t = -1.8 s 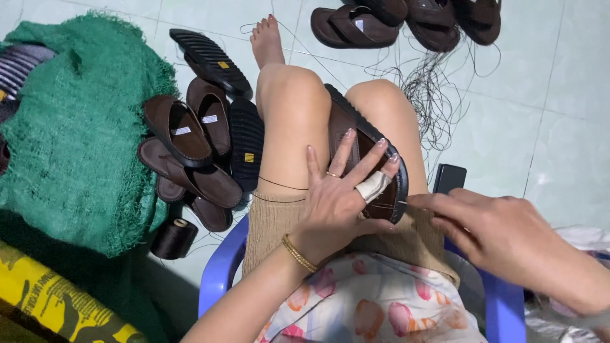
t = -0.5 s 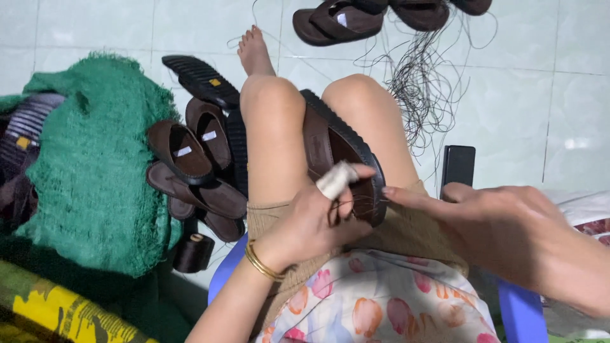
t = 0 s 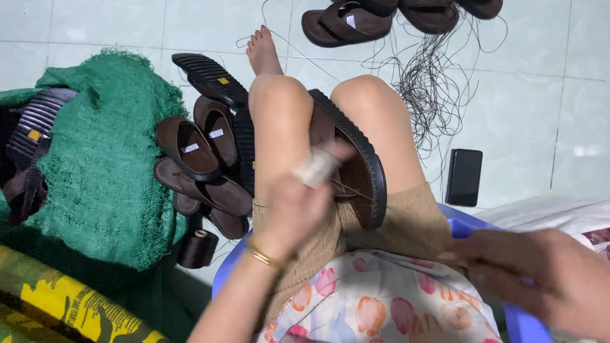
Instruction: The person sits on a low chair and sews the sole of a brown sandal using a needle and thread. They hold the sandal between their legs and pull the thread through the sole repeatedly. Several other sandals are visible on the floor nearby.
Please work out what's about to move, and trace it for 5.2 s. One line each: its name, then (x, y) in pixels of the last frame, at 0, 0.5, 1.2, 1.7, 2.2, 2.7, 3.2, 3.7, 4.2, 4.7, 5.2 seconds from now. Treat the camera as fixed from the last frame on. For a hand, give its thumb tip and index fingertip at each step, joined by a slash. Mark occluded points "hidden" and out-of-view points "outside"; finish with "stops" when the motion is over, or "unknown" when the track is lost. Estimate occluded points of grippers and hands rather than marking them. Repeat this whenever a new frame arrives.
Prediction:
brown sandal with black sole: (351, 157) (351, 157) (351, 157) (351, 157) (365, 160) (366, 155) (345, 151) (346, 147) (352, 145) (345, 154) (354, 158)
sewing awl with wooden handle: (462, 259) (433, 239) (436, 211) (442, 221) (417, 195) (398, 176) (408, 211) (418, 211) (401, 211) stops
dark sewing thread: (351, 192) (370, 198) (345, 196) (308, 181) (274, 184) (333, 207) (269, 204) (269, 204) (269, 204) (266, 205) (360, 204)
left hand: (319, 185)/(337, 159) (359, 202)/(350, 197) (328, 190)/(350, 184) (244, 117)/(265, 138) (59, 151)/(63, 165) (296, 226)/(304, 226) (366, 234)/(362, 167) (377, 231)/(368, 165) (381, 230)/(377, 167) (352, 222)/(350, 208) (363, 226)/(369, 195)
right hand: (473, 272)/(436, 260) (414, 194)/(405, 226) (413, 206)/(401, 180) (429, 188)/(444, 232) (372, 157)/(373, 124) (386, 181)/(379, 157) (422, 241)/(388, 206) (430, 240)/(394, 204) (403, 224)/(396, 211) (399, 230)/(418, 226) (410, 225)/(391, 199)

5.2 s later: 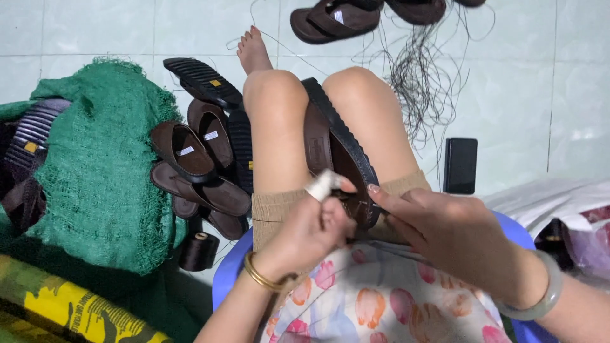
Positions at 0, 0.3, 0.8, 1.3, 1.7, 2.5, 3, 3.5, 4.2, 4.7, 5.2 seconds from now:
brown sandal with black sole: (341, 154) (341, 152) (336, 148) (336, 148) (336, 148) (336, 148) (336, 148) (338, 142) (335, 144) stops
sewing awl with wooden handle: (386, 206) (431, 216) (471, 227) hidden hidden (449, 186) (384, 197) (390, 196) (384, 196) (375, 195) (395, 199)
dark sewing thread: (351, 200) (388, 206) (305, 192) (306, 181) (342, 210) (370, 182) (306, 197) (259, 200) (263, 187) (345, 192) (388, 201)
left hand: (351, 221)/(356, 191) (363, 211)/(376, 183) (275, 171)/(270, 159) (377, 238)/(385, 236) (314, 231)/(331, 236) (340, 187)/(335, 168) (270, 191)/(244, 150) (364, 216)/(354, 160) (325, 214)/(335, 191) (348, 214)/(352, 186) (351, 197)/(365, 172)
right hand: (398, 218)/(377, 193) (490, 228)/(418, 218) (443, 230)/(453, 242) (409, 237)/(376, 214) (468, 188)/(463, 156) (408, 183)/(409, 201) (404, 220)/(367, 193) (418, 225)/(376, 190) (388, 207)/(405, 207) (389, 208)/(372, 184) (514, 247)/(458, 206)

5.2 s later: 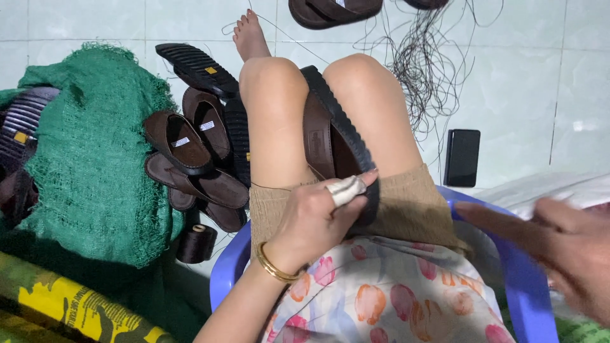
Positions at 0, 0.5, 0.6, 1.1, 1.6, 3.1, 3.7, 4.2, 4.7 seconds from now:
brown sandal with black sole: (339, 143) (339, 140) (339, 140) (339, 140) (339, 140) (339, 140) (334, 128) (330, 129) (332, 138)
sewing awl with wooden handle: (404, 201) (429, 207) (430, 218) (437, 235) (424, 244) (392, 187) (394, 182) (383, 180) (384, 186)
dark sewing thread: (396, 202) (345, 190) (345, 188) (330, 179) (291, 170) (296, 185) (252, 177) (252, 177) (293, 183)
left hand: (357, 198)/(373, 173) (338, 196)/(324, 192) (345, 196)/(327, 204) (342, 214)/(359, 220) (385, 218)/(384, 208) (175, 168)/(162, 165) (366, 207)/(346, 147) (365, 208)/(349, 146) (341, 238)/(346, 213)
right hand: (527, 251)/(470, 208) (399, 201)/(403, 215) (400, 196)/(392, 212) (423, 202)/(398, 208) (448, 221)/(411, 190) (421, 209)/(377, 180) (433, 208)/(382, 178) (392, 195)/(381, 185) (397, 203)/(368, 165)

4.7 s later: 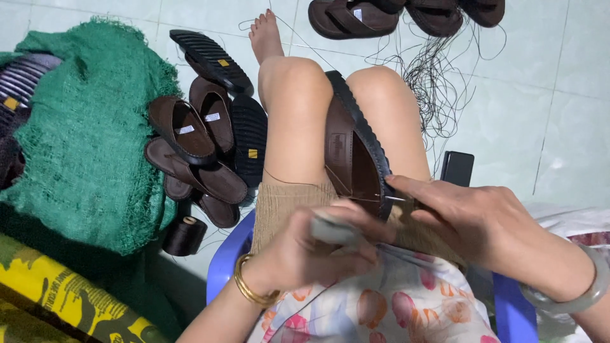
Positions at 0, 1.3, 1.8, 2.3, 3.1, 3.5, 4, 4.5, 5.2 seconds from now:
sewing awl with wooden handle: (408, 202) (457, 209) (449, 210) (442, 210) (516, 189) (409, 201) stops
dark sewing thread: (319, 189) (367, 195) (381, 199) (360, 195) (402, 188) (310, 196) (274, 192) (274, 192) (370, 198)
left hand: (373, 246)/(381, 223) (328, 181)/(314, 174) (377, 203)/(383, 196) (323, 181)/(313, 183) (339, 180)/(354, 167) (203, 165)/(200, 154) (383, 225)/(372, 158) (383, 224)/(373, 166) (368, 208)/(376, 199)
right hand: (419, 219)/(395, 180) (438, 228)/(442, 221) (458, 223)/(435, 197) (415, 214)/(408, 199) (466, 184)/(469, 206) (434, 219)/(396, 193) (442, 220)/(394, 192) (422, 213)/(399, 199) (411, 210)/(410, 198)

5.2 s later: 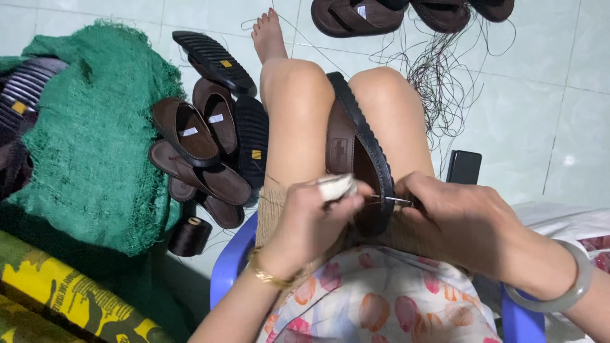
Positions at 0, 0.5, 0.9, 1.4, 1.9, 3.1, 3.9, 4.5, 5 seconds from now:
brown sandal with black sole: (359, 152) (365, 148) (363, 147) (363, 147) (363, 147) (384, 153) (366, 149) (360, 145) (360, 141)
sewing awl with wooden handle: (405, 202) (421, 204) (481, 245) (444, 236) (566, 168) (398, 157) (417, 197) (417, 204) (407, 200)
dark sewing thread: (368, 200) (381, 197) (407, 211) (372, 190) (401, 188) (308, 183) (338, 199) (275, 197) (275, 197)
left hand: (365, 211)/(373, 202) (379, 210)/(391, 174) (342, 186)/(361, 174) (372, 202)/(364, 188) (338, 235)/(314, 248) (130, 146)/(133, 153) (310, 201)/(306, 165) (385, 232)/(375, 163) (384, 227)/(379, 166)
right hand: (410, 212)/(409, 200) (475, 219)/(416, 191) (496, 251)/(462, 237) (422, 196)/(393, 199) (525, 164)/(520, 142) (392, 163)/(392, 115) (443, 223)/(409, 194) (450, 226)/(401, 194) (417, 216)/(407, 206)

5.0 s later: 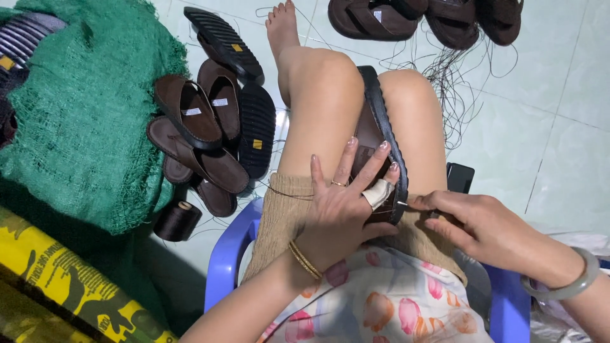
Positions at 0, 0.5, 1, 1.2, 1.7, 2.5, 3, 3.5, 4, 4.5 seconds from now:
brown sandal with black sole: (381, 145) (389, 145) (396, 152) (395, 148) (396, 146) (390, 147) (390, 145) (380, 150) stops
sewing awl with wooden handle: (419, 208) (422, 203) (424, 209) (422, 208) (451, 214) (462, 209) (545, 198) (458, 202) (420, 207) (441, 197)
dark sewing thread: (289, 192) (290, 187) (385, 202) (380, 200) (414, 204) (381, 195) (420, 192) (344, 178) (359, 179) (315, 185)
left hand: (395, 231)/(399, 171) (382, 213)/(389, 187) (392, 195)/(393, 193) (397, 199)/(397, 187) (403, 212)/(420, 183) (389, 198)/(381, 192) (389, 194)/(387, 178) (304, 138)/(295, 138) (370, 114)/(359, 135) (227, 134)/(223, 131)
right hand: (428, 224)/(418, 213) (426, 227)/(444, 221) (428, 219)/(418, 193) (428, 219)/(417, 193) (513, 231)/(453, 214) (432, 203)/(436, 216) (518, 195)/(513, 167) (433, 196)/(434, 206) (403, 186)/(413, 214) (462, 218)/(430, 191)

